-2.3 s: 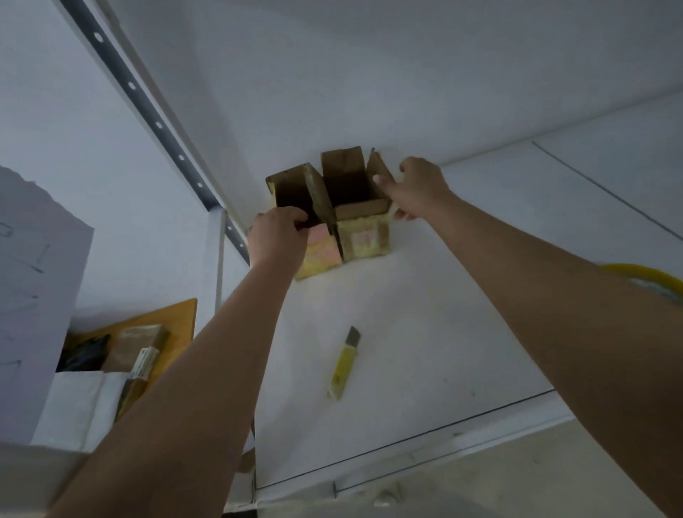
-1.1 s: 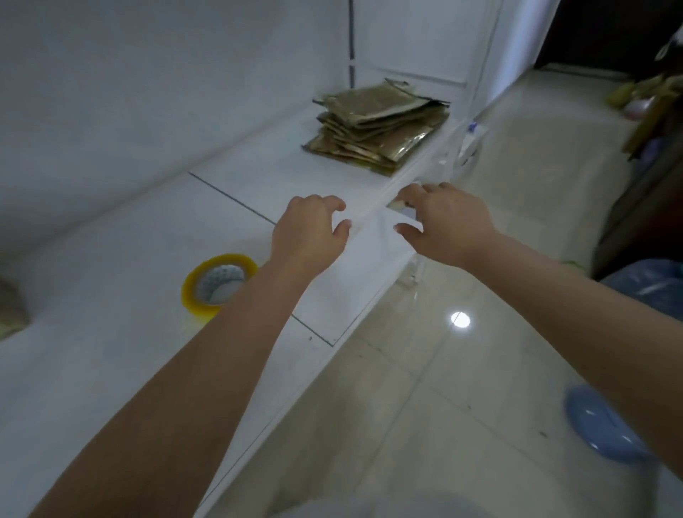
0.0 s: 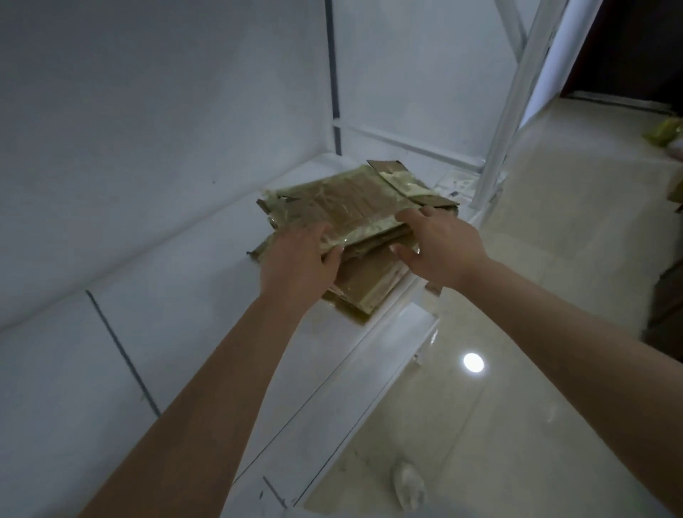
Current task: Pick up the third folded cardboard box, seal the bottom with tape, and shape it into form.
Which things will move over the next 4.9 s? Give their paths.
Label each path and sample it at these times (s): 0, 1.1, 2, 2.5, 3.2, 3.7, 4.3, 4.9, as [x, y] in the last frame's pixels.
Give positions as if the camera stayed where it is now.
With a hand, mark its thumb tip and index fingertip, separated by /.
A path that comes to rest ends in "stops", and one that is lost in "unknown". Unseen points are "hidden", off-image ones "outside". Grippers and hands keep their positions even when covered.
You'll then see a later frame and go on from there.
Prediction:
brown cardboard box with shipping label: [347, 203] [351, 178] [221, 238] [44, 404] hidden hidden hidden outside
left hand: [338, 241]/[330, 225] [314, 205]/[278, 184] [153, 275]/[101, 269] outside unknown
right hand: [391, 242]/[396, 213] [384, 164]/[420, 138] [279, 202]/[322, 191] [118, 372]/[190, 317] unknown

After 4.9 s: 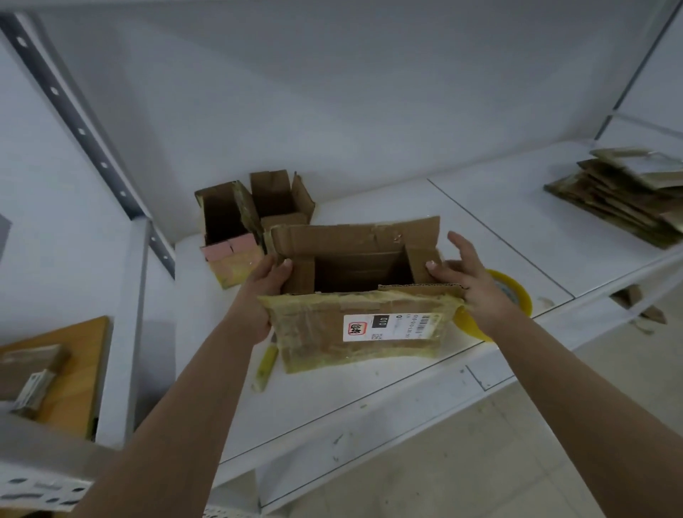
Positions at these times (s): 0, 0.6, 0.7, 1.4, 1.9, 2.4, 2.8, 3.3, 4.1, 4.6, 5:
brown cardboard box with shipping label: [361, 299] [365, 309] [365, 307] [373, 311] [376, 312] [375, 311] [373, 325] [374, 314] stops
yellow tape roll: [497, 304] [497, 304] [497, 304] [497, 304] [481, 305] [494, 263] [385, 268] [366, 262] [386, 256] [362, 253] [367, 253]
left hand: [291, 258]/[297, 252] [271, 254]/[290, 244] [248, 238]/[292, 246] [362, 270]/[346, 239] [361, 272]/[347, 240] [362, 271]/[352, 238] [331, 237]/[352, 248] [293, 218]/[327, 221] [254, 245]/[268, 229] [257, 276]/[264, 266] [283, 284]/[312, 300]
right hand: [429, 264]/[441, 235] [466, 234]/[423, 259] [469, 234]/[419, 259] [424, 259]/[427, 274] [472, 287]/[484, 275] [479, 250]/[481, 249] [367, 222]/[369, 239] [302, 233]/[339, 247] [337, 204]/[361, 235] [320, 197]/[351, 223] [325, 193]/[355, 223]

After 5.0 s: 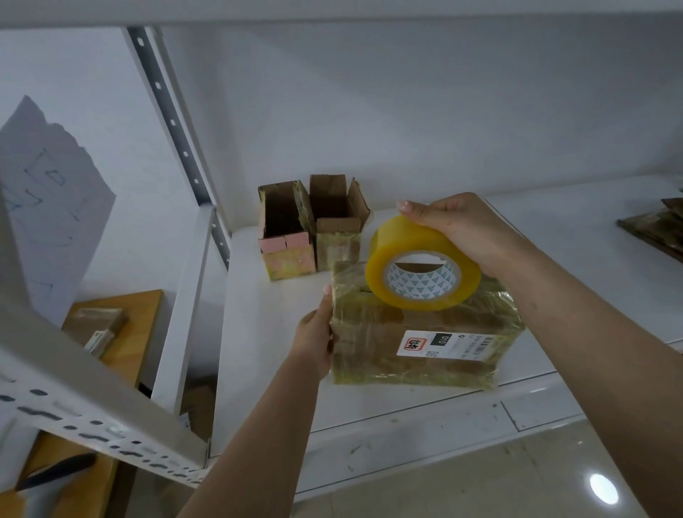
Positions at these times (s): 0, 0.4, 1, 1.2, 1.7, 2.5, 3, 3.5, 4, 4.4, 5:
brown cardboard box with shipping label: [420, 331] [423, 330] [418, 328] [418, 327] [428, 325] [430, 326] [413, 318] stops
yellow tape roll: [423, 266] [424, 265] [453, 262] [507, 273] [486, 268] [604, 346] [539, 366] [510, 360] stops
yellow utility knife: hidden [307, 360] [307, 360] [307, 360] hidden hidden hidden hidden hidden [290, 259] [512, 265]
left hand: [333, 285]/[357, 305] [322, 262]/[319, 255] [387, 330]/[357, 250] [383, 331]/[358, 249] [451, 355]/[432, 258] [430, 344]/[421, 255] [443, 312]/[414, 236] [307, 349]/[294, 349] [292, 347]/[288, 358] [280, 274]/[285, 269] [494, 261]/[492, 282]
right hand: [395, 202]/[415, 235] [399, 196]/[408, 233] [445, 206]/[439, 233] [472, 215]/[485, 244] [465, 208]/[478, 242] [540, 295]/[581, 317] [491, 318]/[521, 343] [471, 306]/[499, 329] [475, 306]/[500, 331] [473, 305]/[499, 329] [496, 322]/[500, 330]

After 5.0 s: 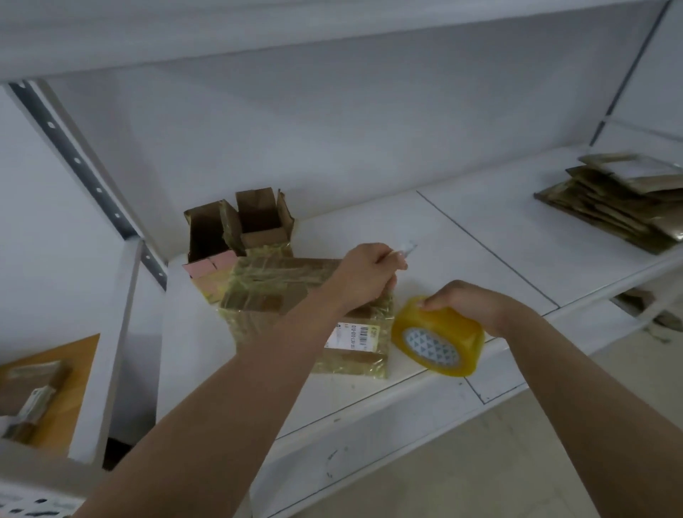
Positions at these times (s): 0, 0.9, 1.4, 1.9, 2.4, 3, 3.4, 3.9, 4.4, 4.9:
brown cardboard box with shipping label: [304, 310] [304, 310] [304, 310] [317, 310] [316, 314] [316, 304] [310, 302] [361, 285] [333, 302] [333, 302]
yellow tape roll: [437, 339] [479, 340] [468, 349] [477, 355] [477, 357] [482, 364] [483, 363] [466, 335] [456, 329] [439, 325]
yellow utility knife: [399, 255] [416, 286] [407, 260] [406, 268] [424, 299] [416, 273] [402, 268] [383, 317] [374, 254] [338, 255]
left hand: [399, 252]/[401, 271] [406, 273]/[393, 289] [411, 264]/[386, 279] [409, 294]/[386, 274] [408, 287]/[395, 308] [412, 282]/[389, 279] [390, 287]/[371, 263] [380, 330]/[407, 290] [425, 254]/[396, 258] [365, 251]/[346, 271]
right hand: [415, 308]/[424, 315] [438, 293]/[429, 302] [431, 294]/[434, 304] [435, 303]/[448, 308] [435, 306]/[443, 312] [444, 307]/[451, 313] [446, 307]/[451, 315] [440, 278]/[434, 286] [416, 259]/[410, 267] [440, 266]/[429, 283]

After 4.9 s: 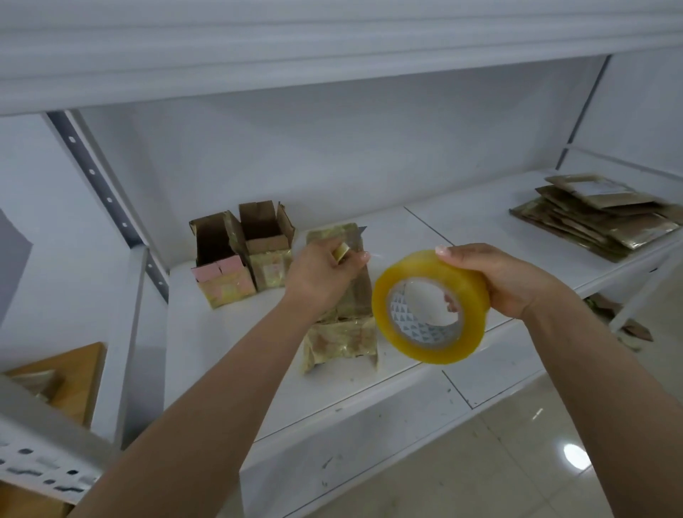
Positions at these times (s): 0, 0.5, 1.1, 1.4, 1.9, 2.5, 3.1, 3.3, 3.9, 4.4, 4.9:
brown cardboard box with shipping label: [339, 301] [339, 301] [339, 301] [339, 301] [339, 301] [339, 301] [334, 297] [338, 298] [358, 303] [368, 296] [365, 303]
yellow tape roll: [430, 308] [449, 321] [448, 326] [444, 337] [424, 347] [409, 358] [402, 357] [405, 358] [479, 406] [493, 397] [500, 402]
yellow utility knife: [345, 248] [268, 278] [253, 311] [266, 328] [283, 345] [267, 279] [337, 290] [342, 290] [394, 310] [417, 347] [383, 309]
left hand: [364, 250]/[348, 267] [288, 269]/[277, 294] [268, 301]/[264, 325] [282, 320]/[281, 344] [300, 336]/[309, 355] [280, 255]/[286, 281] [333, 286]/[331, 305] [339, 286]/[338, 305] [391, 310]/[385, 330] [418, 336]/[399, 345] [396, 316]/[377, 314]
right hand: [429, 257]/[420, 273] [416, 273]/[419, 283] [394, 289]/[412, 286] [390, 307]/[409, 302] [373, 316]/[390, 313] [361, 318]/[378, 322] [381, 334]/[376, 325] [387, 337]/[380, 329] [433, 362]/[436, 366] [451, 344]/[440, 355] [466, 345]/[455, 357]

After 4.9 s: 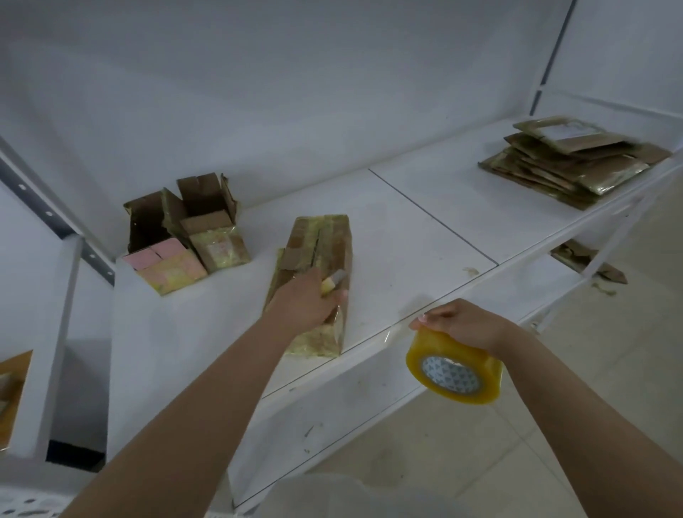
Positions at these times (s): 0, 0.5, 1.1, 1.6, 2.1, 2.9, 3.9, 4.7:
brown cardboard box with shipping label: [312, 278] [312, 277] [309, 285] [333, 297] [330, 293] [297, 292] stops
yellow tape roll: [454, 367] [440, 331] [448, 308] [452, 309] [445, 294] [403, 300] [415, 328] [415, 355]
yellow utility knife: [332, 282] [340, 282] [344, 288] [359, 286] [346, 303] [328, 220] [211, 320] [254, 344]
left hand: [345, 288]/[327, 288] [349, 303]/[320, 278] [345, 306]/[329, 249] [399, 293]/[358, 267] [352, 339]/[354, 267] [365, 240]/[352, 249] [220, 309]/[217, 336] [266, 332]/[269, 360]
right hand: [419, 312]/[409, 325] [417, 277]/[405, 283] [446, 249]/[430, 256] [448, 248]/[432, 257] [447, 233]/[429, 239] [369, 237]/[379, 225] [344, 286]/[370, 285] [349, 324]/[384, 319]

